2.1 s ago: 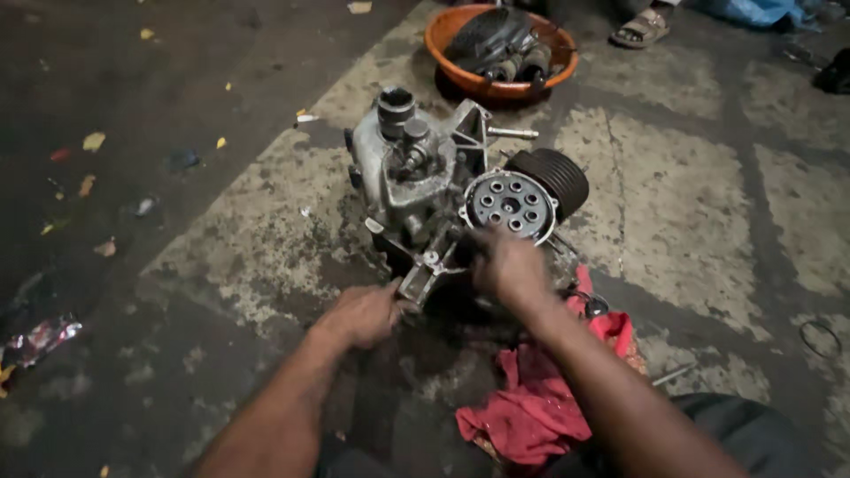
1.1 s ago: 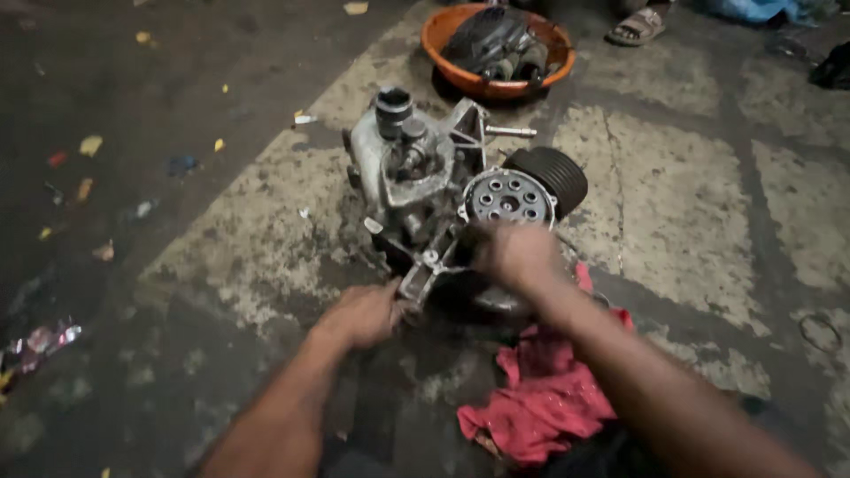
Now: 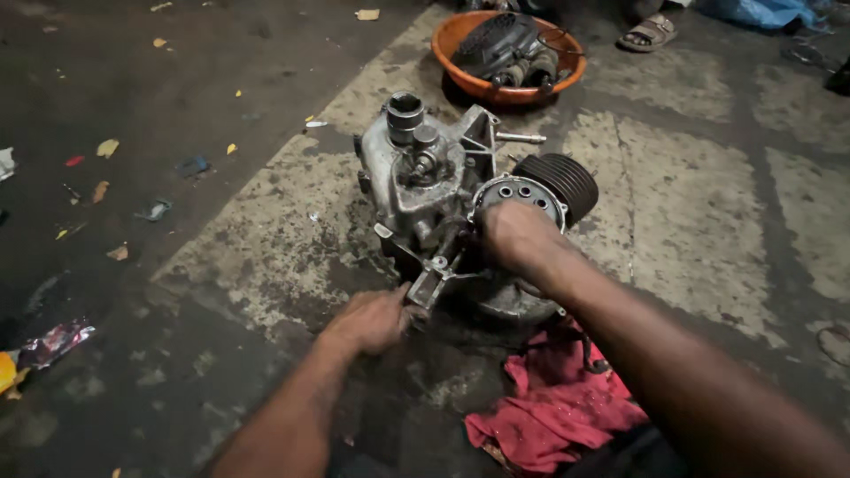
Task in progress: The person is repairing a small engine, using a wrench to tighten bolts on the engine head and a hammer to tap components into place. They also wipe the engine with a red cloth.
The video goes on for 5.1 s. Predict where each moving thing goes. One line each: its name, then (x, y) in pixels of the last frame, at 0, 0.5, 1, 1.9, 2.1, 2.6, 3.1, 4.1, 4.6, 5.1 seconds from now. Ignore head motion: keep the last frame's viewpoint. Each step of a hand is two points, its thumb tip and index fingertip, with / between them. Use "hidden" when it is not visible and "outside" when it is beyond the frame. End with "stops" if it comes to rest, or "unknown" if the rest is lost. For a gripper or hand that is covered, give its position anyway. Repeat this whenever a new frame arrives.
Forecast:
right hand: (487, 244)/(492, 236) (467, 247)/(461, 243) (482, 261)/(472, 231) (503, 232)/(503, 226) (481, 243)/(484, 237) (494, 272)/(474, 243) (481, 273)/(468, 249) (483, 241)/(476, 219) (475, 214)/(479, 203) (463, 225)/(467, 213)

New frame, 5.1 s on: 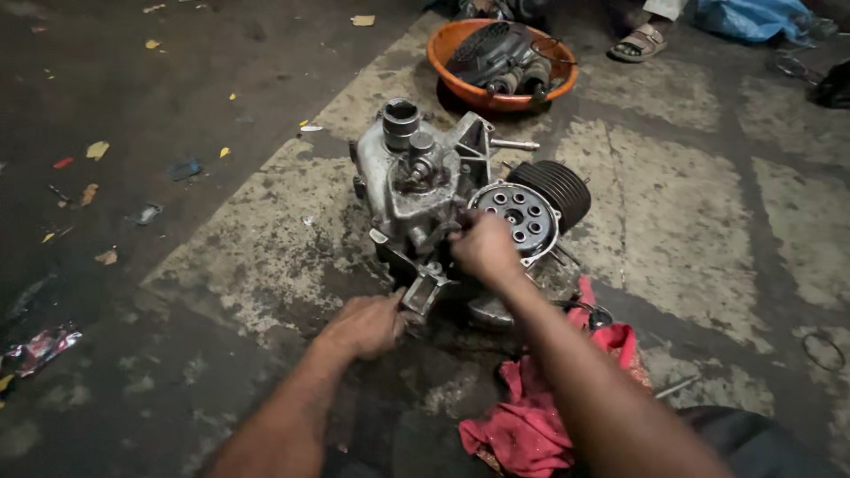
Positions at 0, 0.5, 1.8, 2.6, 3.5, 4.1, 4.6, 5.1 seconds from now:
left hand: (401, 315)/(398, 290) (401, 317)/(396, 292) (400, 314)/(398, 288) (405, 316)/(401, 299) (397, 318)/(400, 300) (399, 337)/(394, 298) (415, 283)/(381, 264) (424, 287)/(392, 277)
right hand: (458, 233)/(462, 221) (453, 231)/(461, 223) (462, 283)/(454, 262) (437, 311)/(440, 303) (430, 326)/(426, 315) (469, 315)/(476, 306) (500, 299)/(509, 286) (505, 279)/(508, 282)

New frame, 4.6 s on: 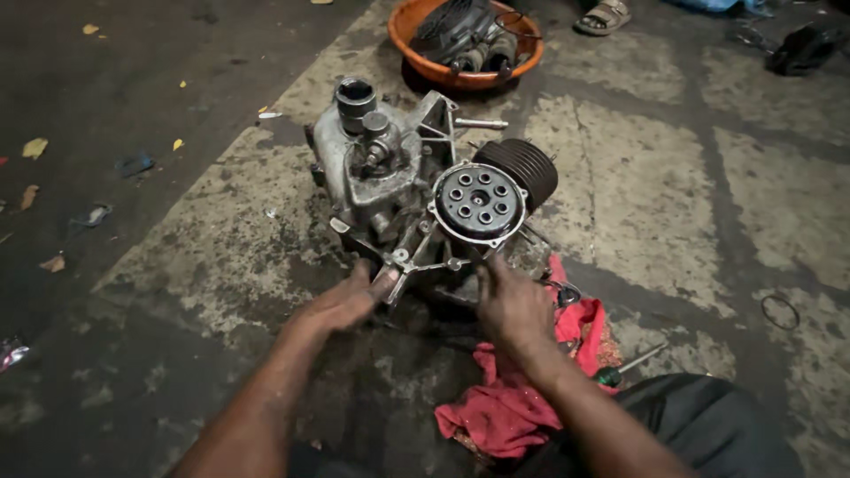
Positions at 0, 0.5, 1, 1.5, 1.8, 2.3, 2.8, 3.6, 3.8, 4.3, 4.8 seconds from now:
red cloth: (511, 398) (511, 398) (511, 398) (511, 398) (511, 398) (511, 398) (511, 398) (511, 398) (511, 398) (529, 380) (470, 339)
left hand: (392, 271)/(358, 254) (401, 275)/(370, 265) (466, 283)/(449, 250) (453, 277)/(472, 245) (452, 278)/(465, 249) (451, 272)/(464, 253) (450, 276)/(469, 246) (448, 277)/(458, 222) (438, 266)/(453, 221) (426, 250)/(443, 224) (414, 230)/(418, 182)
right hand: (477, 283)/(485, 270) (481, 262)/(484, 265) (482, 264)/(486, 255) (479, 259)/(480, 249) (477, 257)/(478, 247) (478, 262)/(479, 253) (482, 254)/(483, 244) (480, 261)/(488, 251) (465, 282)/(465, 272) (544, 430)/(535, 399) (489, 276)/(463, 247)

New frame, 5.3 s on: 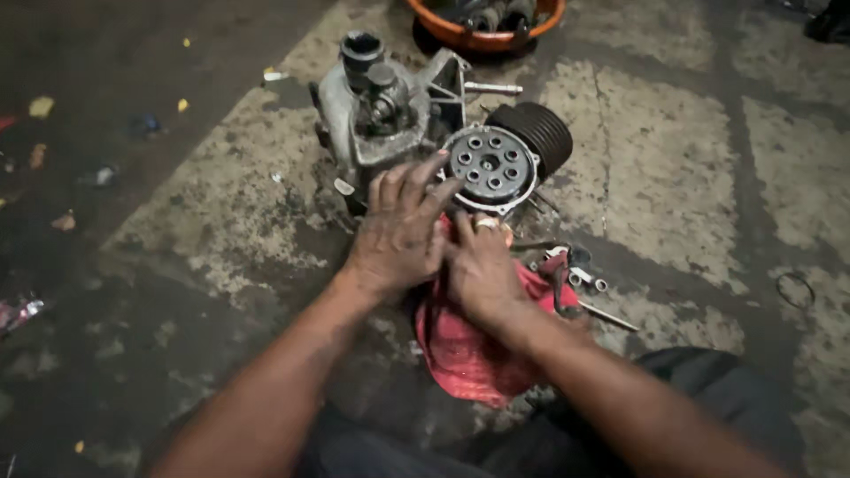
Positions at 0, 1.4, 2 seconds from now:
red cloth: (471, 332) (480, 258) (453, 290)
left hand: (439, 227)/(462, 174) (464, 205)/(479, 201) (471, 198)/(478, 193)
right hand: (452, 258)/(441, 236) (475, 314)/(459, 287) (478, 193)/(489, 138)

